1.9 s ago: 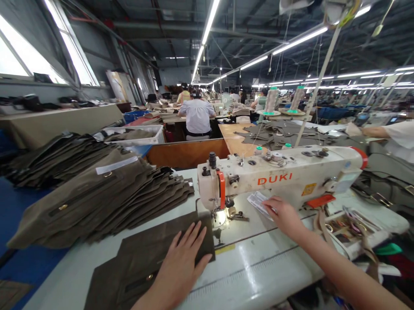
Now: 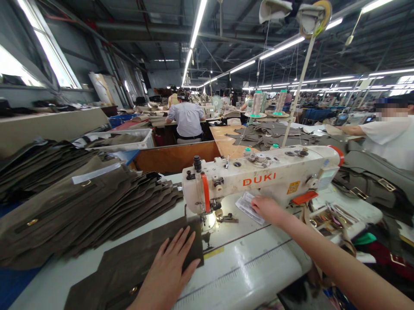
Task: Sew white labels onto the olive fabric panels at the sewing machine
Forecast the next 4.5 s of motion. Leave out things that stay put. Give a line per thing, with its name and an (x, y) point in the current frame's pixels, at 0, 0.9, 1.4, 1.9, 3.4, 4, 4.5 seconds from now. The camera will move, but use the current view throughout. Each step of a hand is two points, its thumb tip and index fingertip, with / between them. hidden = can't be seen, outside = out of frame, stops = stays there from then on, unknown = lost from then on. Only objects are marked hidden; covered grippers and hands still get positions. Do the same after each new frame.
olive fabric panel with zipper: (136, 267) (135, 271) (136, 278) (131, 285) (134, 280) (138, 279) (144, 270)
white label: hidden hidden (251, 200) (194, 256) (186, 244) (185, 246) (188, 238)
left hand: (196, 259)/(196, 235) (195, 259)/(196, 235) (189, 254)/(190, 232) (185, 257)/(197, 253) (191, 250)/(200, 251) (189, 252)/(202, 248) (196, 249)/(204, 237)
right hand: (253, 205)/(253, 210) (257, 204)/(256, 208) (258, 205)/(257, 210) (201, 245)/(199, 252) (198, 294)/(189, 271) (207, 253)/(201, 252) (208, 241)/(206, 241)

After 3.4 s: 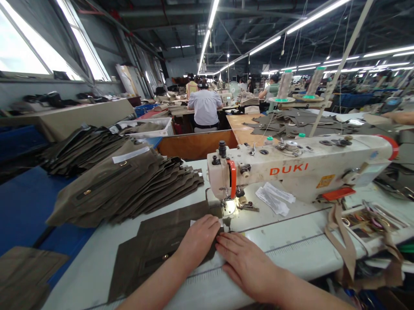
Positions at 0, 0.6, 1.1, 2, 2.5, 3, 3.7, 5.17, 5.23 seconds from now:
olive fabric panel with zipper: (166, 247) (168, 247) (173, 240) (179, 229) (182, 227) (155, 264) outside (93, 188) (93, 188)
white label: (208, 224) (207, 225) (209, 219) (211, 212) (211, 208) (201, 231) outside (109, 167) (109, 167)
olive fabric panel with zipper: (26, 280) (26, 280) (26, 280) (26, 280) (26, 280) (26, 280) (26, 280) outside outside
left hand: (212, 229)/(220, 231) (211, 231)/(223, 229) (216, 229)/(224, 219) (220, 221)/(227, 214) (220, 214)/(225, 207) (197, 252)/(197, 222) outside outside outside
right hand: (221, 269)/(212, 247) (228, 235)/(222, 232) (228, 224)/(226, 224) (230, 216)/(228, 217) (230, 218)/(229, 219) (230, 227)/(227, 231) (229, 239)/(225, 236) (231, 242)/(227, 237) (231, 242)/(228, 237)

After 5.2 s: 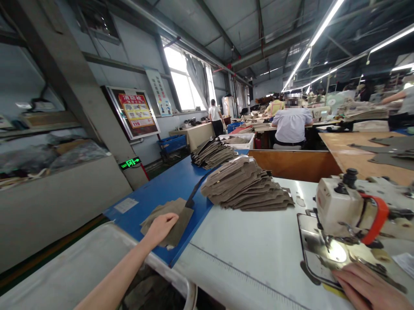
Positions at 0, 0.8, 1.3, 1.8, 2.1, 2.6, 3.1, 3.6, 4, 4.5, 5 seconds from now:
olive fabric panel with zipper: (166, 220) (213, 235) (248, 246) (259, 243) (261, 247) (263, 239) (265, 237) (267, 238) (272, 242) stops
white label: hidden hidden hidden hidden hidden hidden outside outside (346, 280) (317, 262) (324, 276)
right hand: (341, 287)/(334, 277) (340, 283)/(333, 277) (339, 282)/(325, 276) outside/(298, 289) outside/(312, 285) outside outside outside (378, 303)/(380, 303) (335, 275)/(335, 279) (324, 275)/(335, 289)

